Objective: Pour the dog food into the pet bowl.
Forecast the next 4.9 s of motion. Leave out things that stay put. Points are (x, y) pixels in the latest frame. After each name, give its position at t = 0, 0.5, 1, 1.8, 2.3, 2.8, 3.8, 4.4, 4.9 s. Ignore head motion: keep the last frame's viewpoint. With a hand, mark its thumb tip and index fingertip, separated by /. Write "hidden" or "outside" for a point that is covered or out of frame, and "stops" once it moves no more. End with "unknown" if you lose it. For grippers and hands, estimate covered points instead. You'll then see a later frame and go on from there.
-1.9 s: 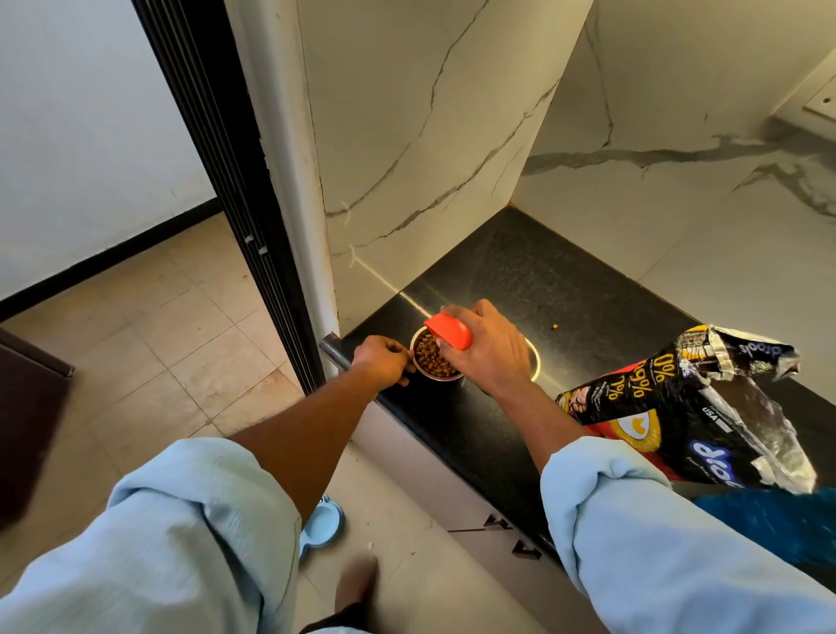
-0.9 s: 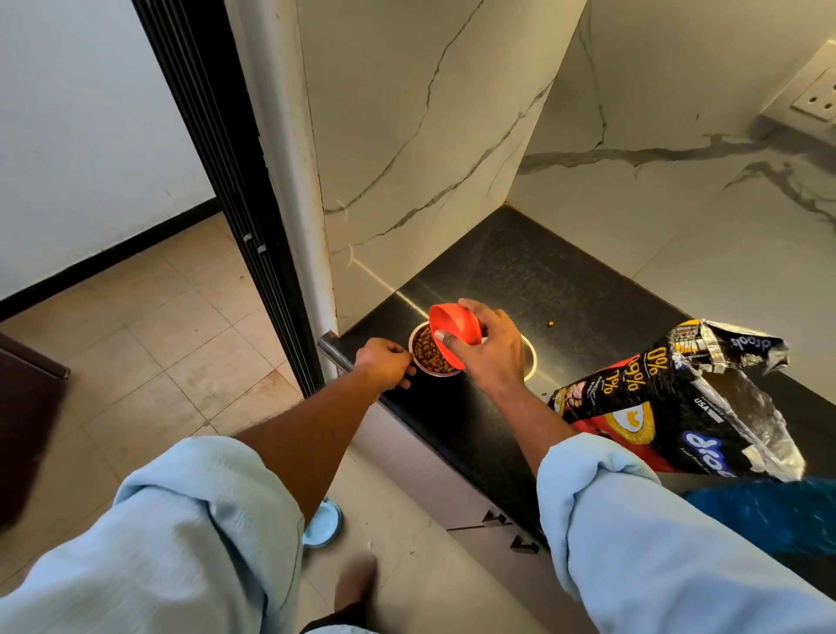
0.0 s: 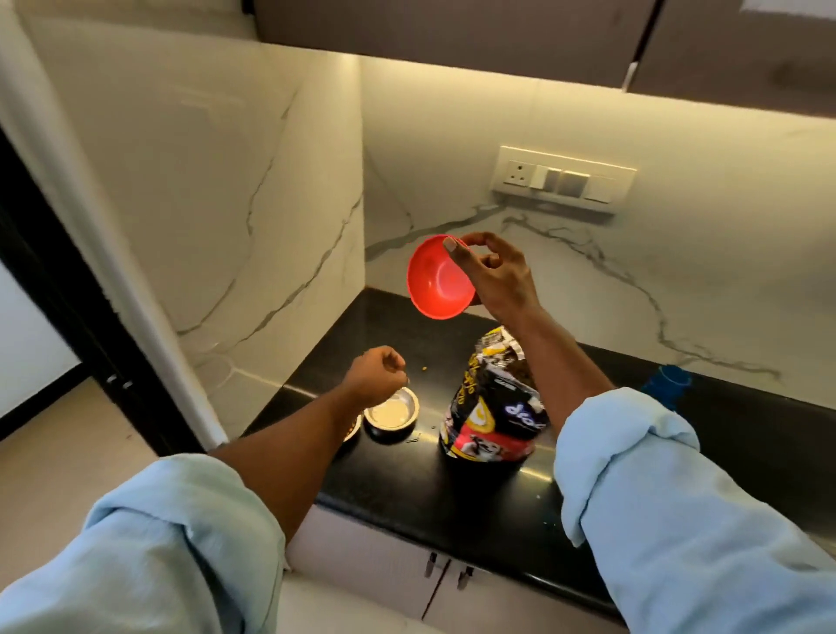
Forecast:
red plastic scoop bowl: (441, 277) (536, 368) (510, 382) (551, 327) (454, 291) (365, 358) (339, 378) (338, 395) (366, 357)
left hand: (403, 384)/(402, 374) (498, 436)/(477, 371) (493, 440)/(469, 378) (469, 425)/(443, 373) (383, 389)/(365, 367) (316, 411)/(302, 407) (301, 434)/(301, 436) (304, 437)/(303, 439) (300, 404)/(293, 418)
right hand: (450, 243)/(460, 245) (523, 349)/(532, 339) (497, 375)/(503, 380) (572, 297)/(570, 311) (474, 264)/(472, 275) (369, 329)/(378, 338) (320, 386)/(339, 361) (322, 378)/(348, 370) (381, 337)/(387, 346)

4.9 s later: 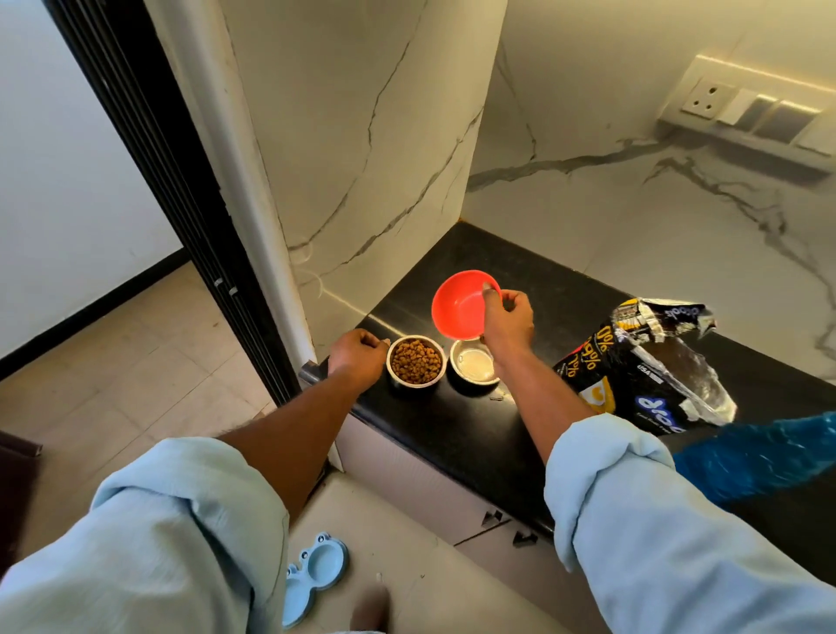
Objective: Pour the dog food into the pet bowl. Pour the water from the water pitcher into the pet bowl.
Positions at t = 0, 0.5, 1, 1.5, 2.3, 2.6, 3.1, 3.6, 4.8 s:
red plastic scoop bowl: (465, 305) (619, 237) (663, 351) (649, 369) (644, 299) (644, 272) (651, 267) hidden hidden
black and red dog food bag: (640, 373) (640, 373) (640, 373) (626, 386) (628, 314) (630, 288) stops
blue plastic water bottle: (755, 459) (755, 459) (755, 459) (755, 459) (755, 459) (755, 459) (755, 459) (755, 459) (806, 457)
left hand: (389, 340)/(380, 353) (496, 323)/(482, 317) (591, 407)/(569, 351) (588, 418)/(577, 351) (592, 344)/(591, 307) (592, 316)/(592, 279) (599, 311)/(585, 277) (592, 361)/(573, 338) (613, 411)/(602, 393)
right hand: (489, 286)/(493, 297) (676, 219)/(658, 243) (687, 316)/(706, 346) (638, 418)/(642, 403) (593, 354)/(651, 326) (599, 320)/(661, 301) (599, 317)/(663, 309) (591, 382)/(602, 382) (764, 407)/outside

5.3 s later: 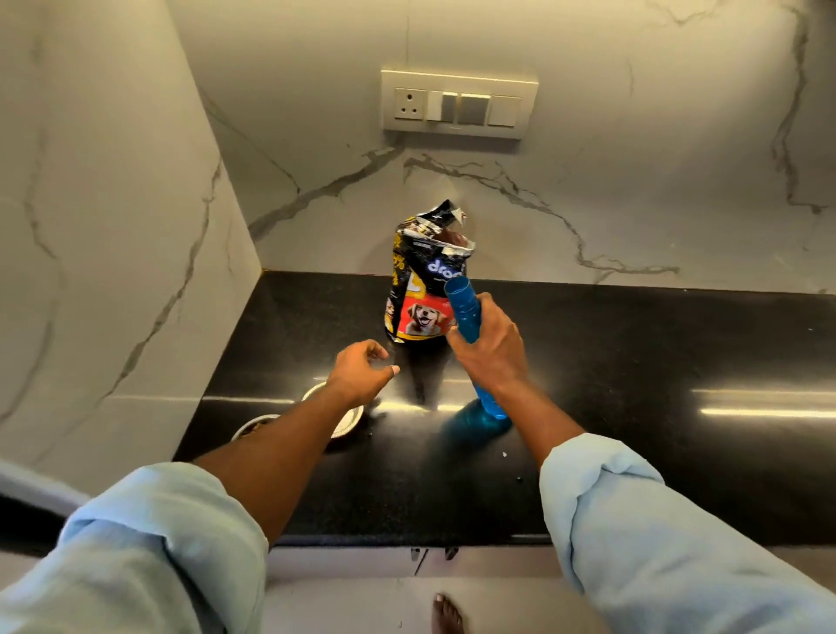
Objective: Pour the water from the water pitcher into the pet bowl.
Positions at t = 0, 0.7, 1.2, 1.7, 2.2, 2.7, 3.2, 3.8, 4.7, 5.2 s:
blue plastic water bottle: (479, 350) (423, 353) (421, 361) (425, 357) (427, 361) (427, 362) (428, 363) (428, 362) (427, 364) (409, 362)
left hand: (396, 368)/(385, 362) (300, 390)/(291, 387) (296, 404)/(287, 395) (292, 409)/(291, 399) (295, 406)/(293, 398) (297, 406)/(293, 398) (298, 407)/(295, 400) (296, 409)/(295, 401) (290, 409)/(289, 402) (294, 402)/(291, 399)
right hand: (447, 331)/(466, 310) (366, 367)/(356, 331) (365, 389)/(347, 365) (367, 390)/(349, 370) (369, 391)/(354, 376) (372, 391)/(356, 377) (374, 392)/(357, 379) (373, 392)/(356, 379) (371, 395)/(353, 380) (351, 382)/(339, 355)

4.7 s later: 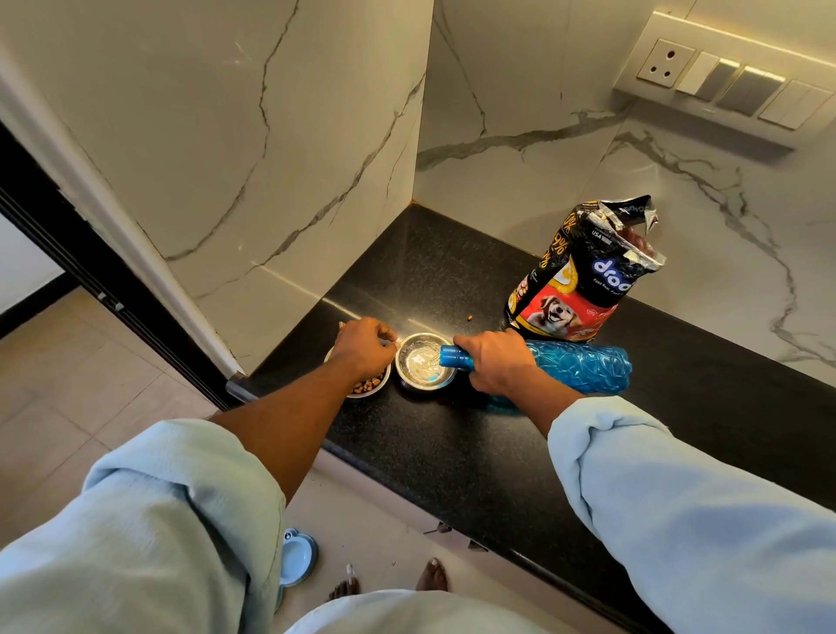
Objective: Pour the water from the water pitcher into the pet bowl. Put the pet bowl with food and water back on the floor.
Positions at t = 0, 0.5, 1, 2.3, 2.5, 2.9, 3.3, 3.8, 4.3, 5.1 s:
blue plastic water bottle: (541, 365) (524, 355) (554, 342) (664, 305) stops
left hand: (393, 344)/(393, 337) (399, 340)/(397, 335) (442, 314)/(441, 308) (520, 343)/(518, 337) (515, 338)/(517, 336) (502, 336)/(500, 331) (462, 341)/(462, 329) (345, 347)/(338, 352) (334, 372)/(330, 369) (322, 386)/(319, 380)
right hand: (471, 368)/(459, 344) (460, 347)/(458, 316) (543, 295)/(553, 279) (697, 259)/(716, 259) (691, 261)/(708, 261) (638, 336)/(672, 339) (547, 385)/(547, 386) (456, 370)/(459, 375) (449, 374)/(454, 370) (450, 391)/(449, 385)

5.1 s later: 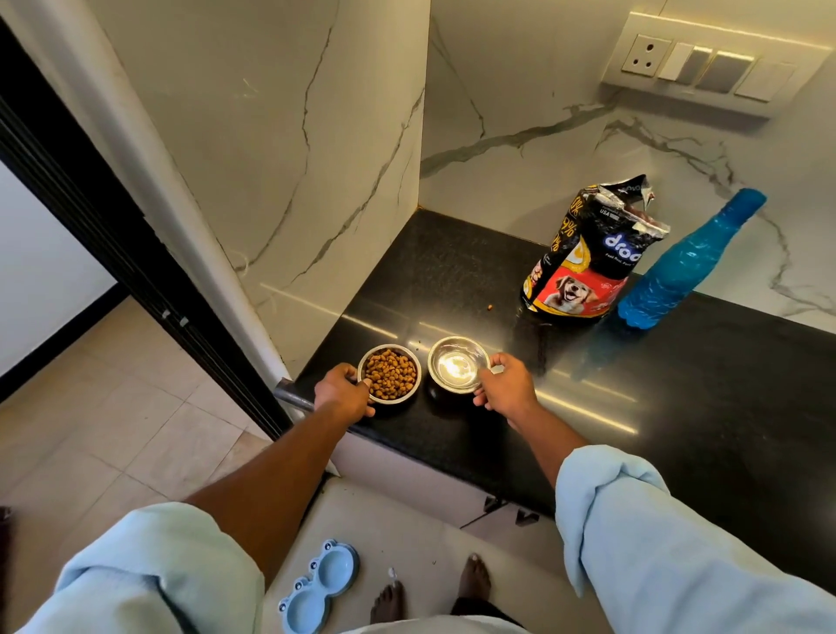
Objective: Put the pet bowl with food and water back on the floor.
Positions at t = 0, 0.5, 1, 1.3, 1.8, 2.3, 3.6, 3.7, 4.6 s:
steel pet bowl with kibble: (389, 374) (355, 406) (310, 488) (271, 539) (231, 593) (251, 601) (301, 612) stops
steel pet water bowl: (458, 365) (427, 390) (374, 456) (341, 490) (281, 549) (294, 572) (332, 570) stops
left hand: (365, 382)/(361, 377) (327, 420)/(317, 411) (280, 518)/(273, 519) (235, 576)/(228, 577) (198, 633)/outside outside (288, 633)/outside outside (297, 631)/outside
right hand: (484, 374)/(482, 369) (456, 396)/(456, 387) (406, 452)/(404, 448) (374, 484)/(371, 474) (314, 541)/(311, 531) (320, 563)/(316, 554) (350, 565)/(347, 560) (352, 565)/(348, 560) (348, 571)/(351, 562)

